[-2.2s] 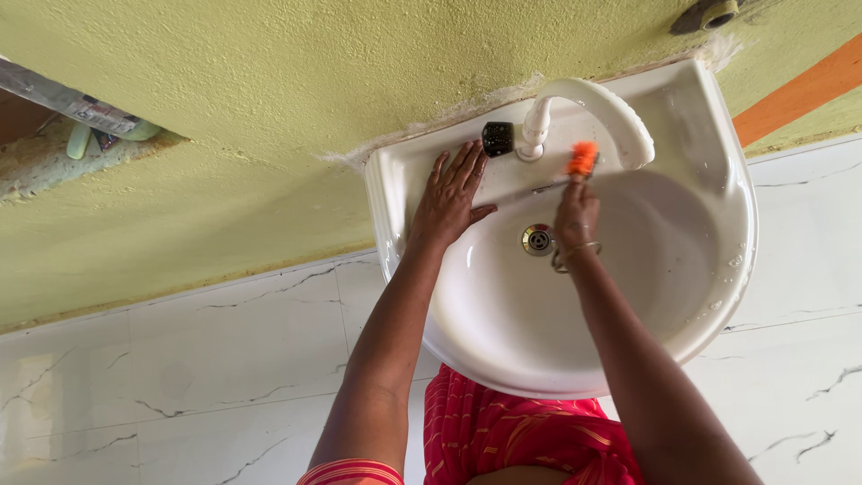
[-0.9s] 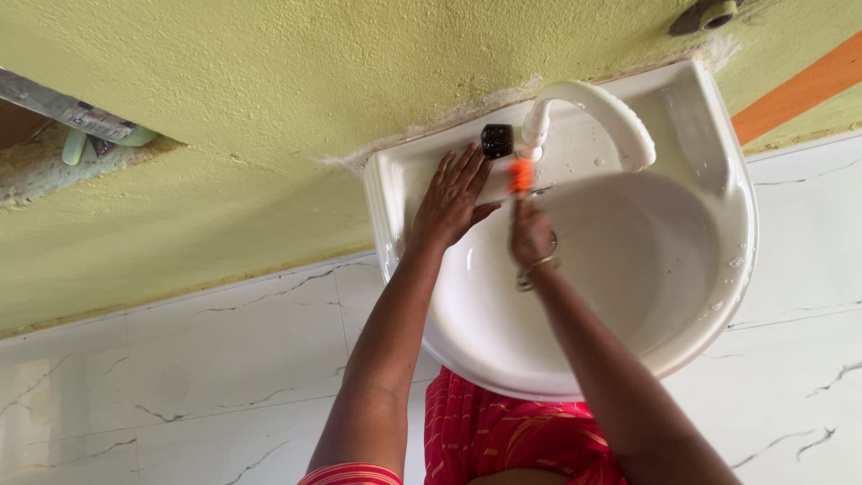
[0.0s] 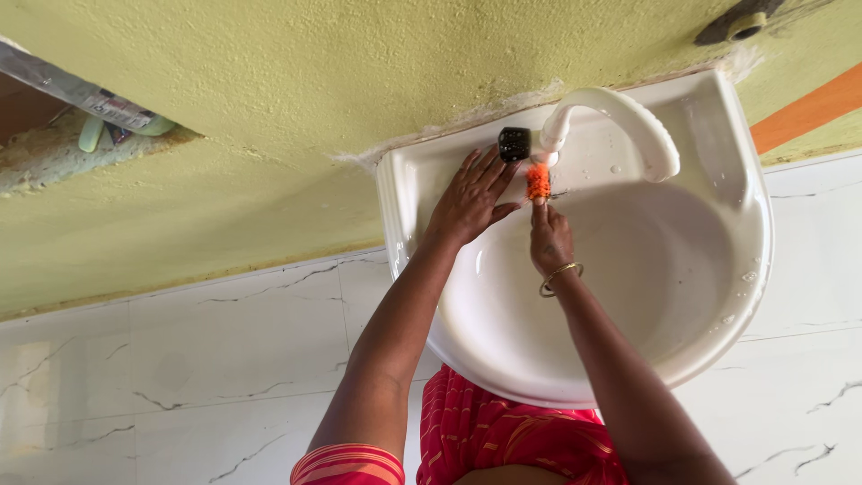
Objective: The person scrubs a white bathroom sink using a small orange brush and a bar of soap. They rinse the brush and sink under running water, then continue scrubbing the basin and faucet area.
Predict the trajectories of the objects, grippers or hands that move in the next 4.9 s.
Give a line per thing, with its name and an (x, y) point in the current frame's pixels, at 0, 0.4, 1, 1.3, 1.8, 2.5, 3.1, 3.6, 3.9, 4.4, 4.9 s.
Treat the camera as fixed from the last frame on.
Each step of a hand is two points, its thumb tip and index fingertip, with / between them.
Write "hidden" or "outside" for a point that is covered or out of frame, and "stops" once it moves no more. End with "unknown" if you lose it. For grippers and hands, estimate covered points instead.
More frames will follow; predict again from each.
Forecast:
orange-bristled brush with black handle: (539, 191) (542, 191) (573, 184) (530, 200) (545, 198) (619, 192) (648, 192) (612, 195) (569, 173) (567, 189) (570, 172)
right hand: (549, 195)/(545, 223) (551, 197)/(549, 224) (575, 189)/(568, 216) (546, 207)/(546, 213) (565, 204)/(565, 217) (617, 201)/(606, 222) (640, 193)/(633, 221) (639, 218)/(618, 190) (592, 196)/(576, 171) (571, 207)/(555, 212) (575, 195)/(570, 211)

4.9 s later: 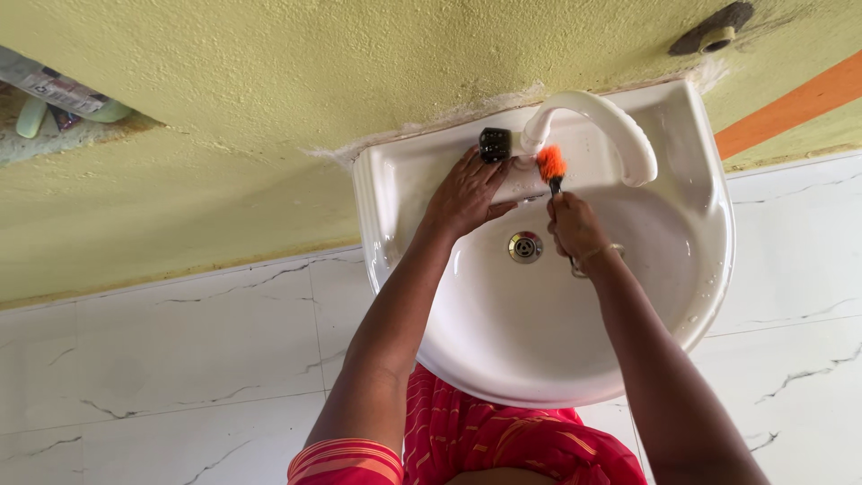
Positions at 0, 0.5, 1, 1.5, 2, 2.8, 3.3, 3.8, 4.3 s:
orange-bristled brush with black handle: (554, 175) (554, 169) (547, 185) (545, 193) (525, 207) (529, 183) (523, 179) (523, 185) (524, 192)
left hand: (518, 205)/(508, 156) (519, 205)/(507, 159) (519, 206)/(508, 157) (512, 193)/(506, 157) (499, 186)/(514, 161) (487, 216)/(484, 153) stops
right hand: (557, 198)/(552, 213) (558, 190)/(555, 212) (551, 203)/(547, 227) (549, 208)/(542, 231) (529, 226)/(521, 243) (540, 225)/(536, 179) (533, 223)/(527, 177) (532, 226)/(526, 182) (535, 231)/(529, 185)

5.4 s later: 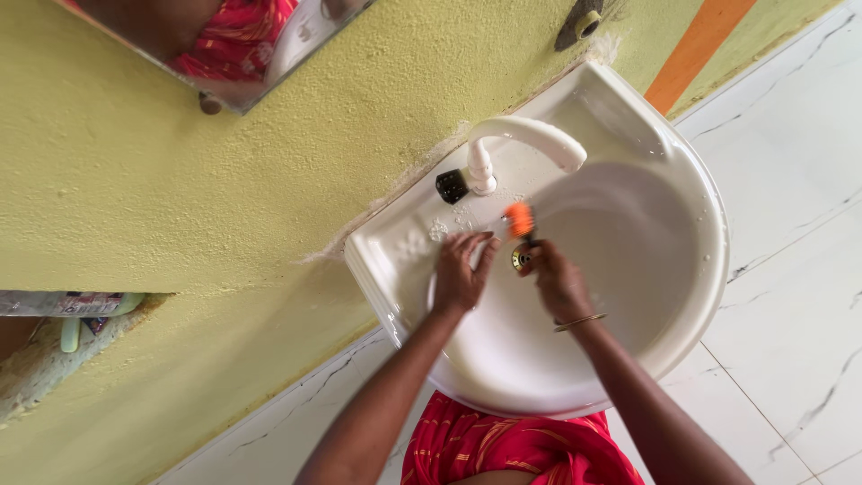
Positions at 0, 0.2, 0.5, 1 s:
orange-bristled brush with black handle: (524, 230) (481, 246) (468, 227) (464, 211)
left hand: (495, 242)/(487, 228) (486, 239)/(490, 240) (472, 231)/(475, 230) (466, 206)/(481, 220)
right hand: (537, 252)/(527, 246) (509, 269)/(502, 254) (606, 240)/(603, 222) (640, 248)/(651, 192)

